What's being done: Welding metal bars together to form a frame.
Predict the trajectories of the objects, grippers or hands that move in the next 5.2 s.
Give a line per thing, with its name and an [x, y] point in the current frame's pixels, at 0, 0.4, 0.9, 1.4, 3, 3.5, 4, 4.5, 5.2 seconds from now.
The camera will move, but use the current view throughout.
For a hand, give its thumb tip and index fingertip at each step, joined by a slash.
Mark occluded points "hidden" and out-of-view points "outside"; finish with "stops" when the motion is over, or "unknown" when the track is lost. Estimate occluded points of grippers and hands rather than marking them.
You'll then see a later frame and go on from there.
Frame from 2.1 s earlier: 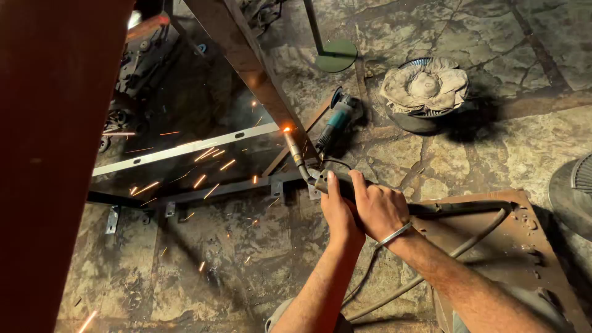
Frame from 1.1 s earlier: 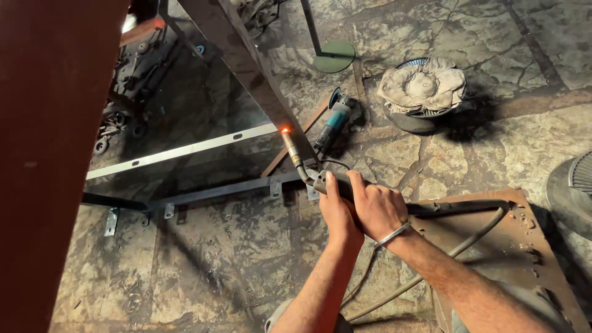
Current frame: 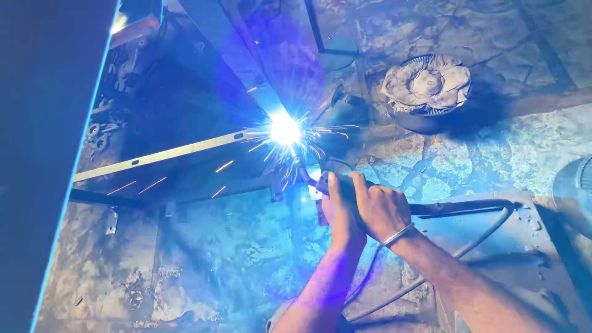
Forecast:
MIG welding torch: [331, 184] [331, 184] [330, 185] [332, 186] hidden hidden [378, 164] [388, 159] [387, 158]
left hand: [330, 177]/[342, 183] [329, 179]/[341, 182] [329, 178]/[340, 184] [330, 180]/[343, 183] [367, 180]/[373, 172] unknown
right hand: [359, 193]/[354, 174] [356, 192]/[356, 175] [353, 194]/[355, 176] [356, 193]/[356, 176] [359, 168]/[349, 162] [372, 187]/[375, 180] [387, 177]/[394, 152] [396, 175]/[405, 144] [398, 174]/[407, 144]

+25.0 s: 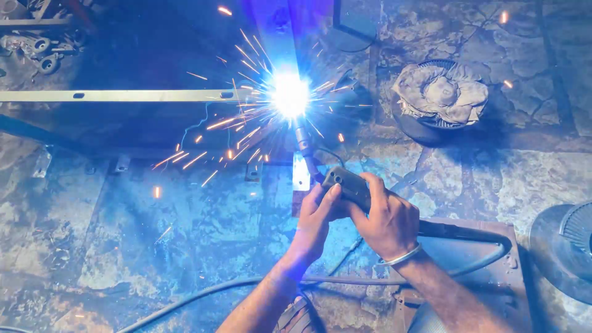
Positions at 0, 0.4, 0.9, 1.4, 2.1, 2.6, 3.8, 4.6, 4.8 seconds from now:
left hand: [334, 189]/[344, 181] [337, 190]/[347, 189] stops

